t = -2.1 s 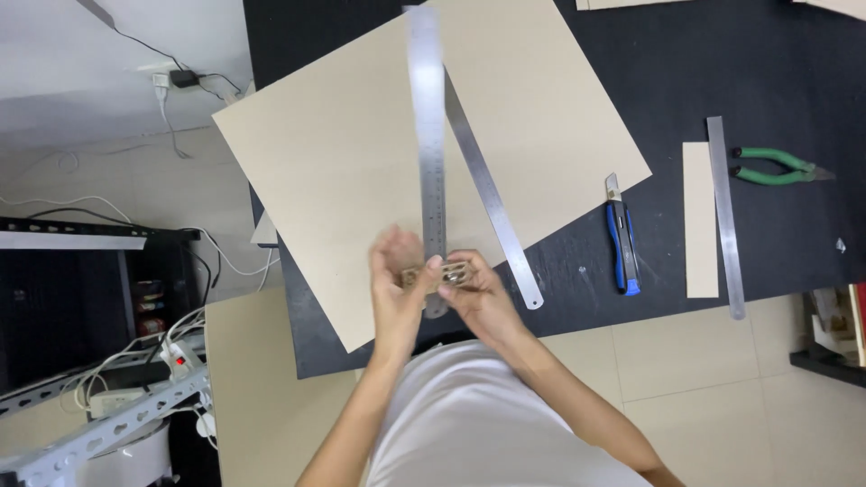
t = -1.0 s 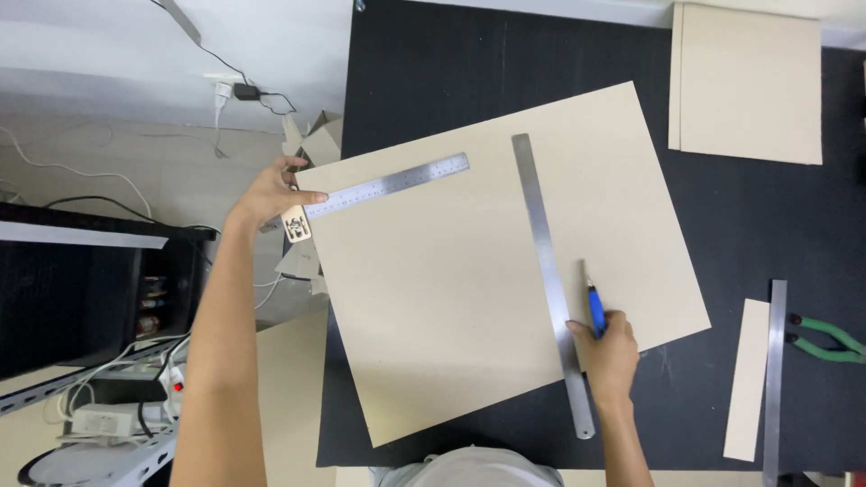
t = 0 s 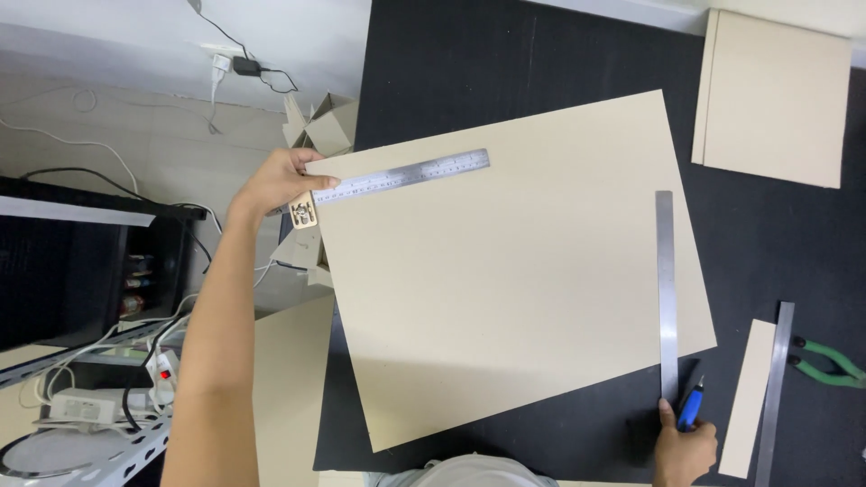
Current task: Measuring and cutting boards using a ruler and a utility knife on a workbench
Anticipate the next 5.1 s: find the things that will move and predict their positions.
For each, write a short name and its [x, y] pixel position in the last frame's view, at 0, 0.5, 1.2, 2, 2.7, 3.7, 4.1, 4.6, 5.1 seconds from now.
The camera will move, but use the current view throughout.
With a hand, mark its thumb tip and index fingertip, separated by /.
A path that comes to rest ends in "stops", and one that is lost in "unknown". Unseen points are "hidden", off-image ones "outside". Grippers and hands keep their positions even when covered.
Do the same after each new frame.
steel ruler with brass stop: [382, 180] [371, 180] [372, 183] [374, 182] [380, 334] [331, 420] [340, 406] [342, 394] [339, 392]
long steel ruler: [668, 331] [670, 334] [670, 334] [670, 320] [673, 357] [699, 383] [700, 447] stops
blue utility knife: [693, 398] [571, 266] [500, 200] [652, 276] [699, 279] [738, 392] [489, 425] [471, 441] outside
left hand: [338, 186]/[337, 175] [408, 192]/[419, 180] [457, 202]/[474, 171] [321, 190]/[287, 182] [311, 372]/[310, 347] [267, 420]/[271, 381] [286, 404]/[266, 366] [409, 416]/[431, 394] [421, 417]/[445, 393]
right hand: [665, 401]/[691, 427] [559, 264]/[566, 251] [507, 221]/[505, 183] [623, 280]/[636, 276] [662, 269]/[684, 282] [702, 381]/[735, 399] [469, 394]/[501, 391] [460, 398]/[495, 394] [455, 476]/[471, 433]

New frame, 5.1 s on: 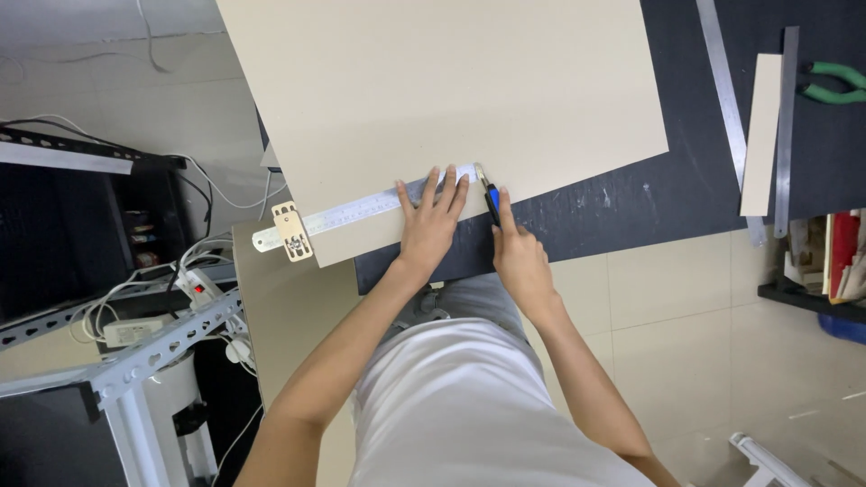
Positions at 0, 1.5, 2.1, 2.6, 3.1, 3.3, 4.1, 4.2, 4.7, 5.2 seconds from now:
steel ruler with brass stop: [365, 207] [633, 92] [723, 103] stops
long steel ruler: [728, 106] [740, 133] [511, 48] [417, 57] [429, 68] [440, 62] [445, 18] stops
blue utility knife: [492, 203] [787, 266] [590, 189] [506, 187] [502, 203] stops
left hand: [450, 215]/[467, 181] [598, 176]/[606, 192] [351, 154]/[326, 118] [454, 166]/[434, 95] [454, 175]/[432, 90] [460, 171]/[442, 82] [467, 170]/[470, 79] [467, 169]/[470, 77] [468, 168]/[469, 77] [467, 171]/[440, 68]
right hand: [495, 233]/[501, 193] [728, 263]/[750, 260] [535, 206]/[552, 202] [507, 212]/[520, 192] [509, 237]/[506, 200] [509, 248]/[502, 202] stops

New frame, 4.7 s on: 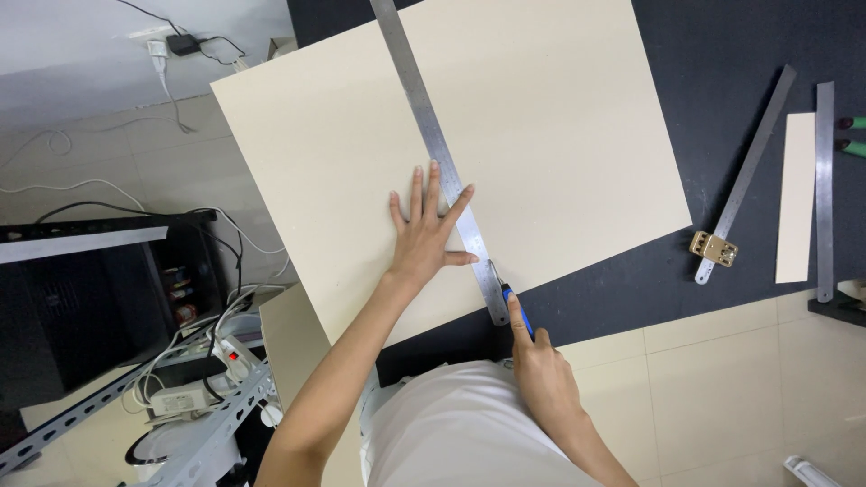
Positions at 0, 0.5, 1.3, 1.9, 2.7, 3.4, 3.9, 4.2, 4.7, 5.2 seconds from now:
blue utility knife: [511, 300] [511, 300] [414, 42] [529, 345] [414, 35] [508, 303] [426, 51] [408, 37] [507, 306] [435, 71]
left hand: [476, 263]/[471, 186] [476, 264]/[442, 176] stops
right hand: [521, 344]/[513, 302] [524, 348]/[513, 299] [424, 80]/[414, 34] [552, 395]/[534, 345] [421, 68]/[420, 21] [523, 348]/[508, 302] [435, 93]/[434, 44] [427, 72]/[409, 26] [521, 353]/[505, 309] [452, 112]/[447, 63]

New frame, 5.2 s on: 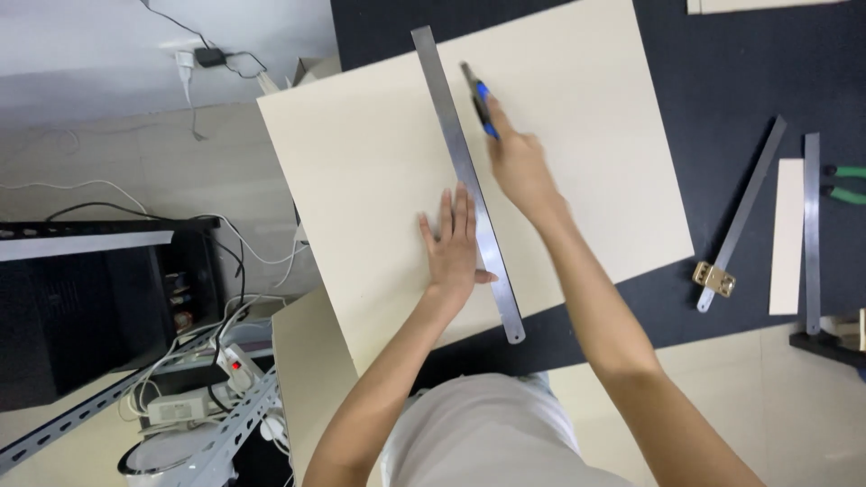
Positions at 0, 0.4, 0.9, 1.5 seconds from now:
blue utility knife: [480, 100] [451, 68] [472, 66] [505, 272]
left hand: [492, 283]/[469, 196] [493, 281]/[469, 196] [493, 283]/[470, 200] [363, 261]/[293, 245]
right hand: [493, 138]/[491, 94] [472, 103]/[449, 56] [479, 97]/[478, 59] [497, 315]/[523, 295]

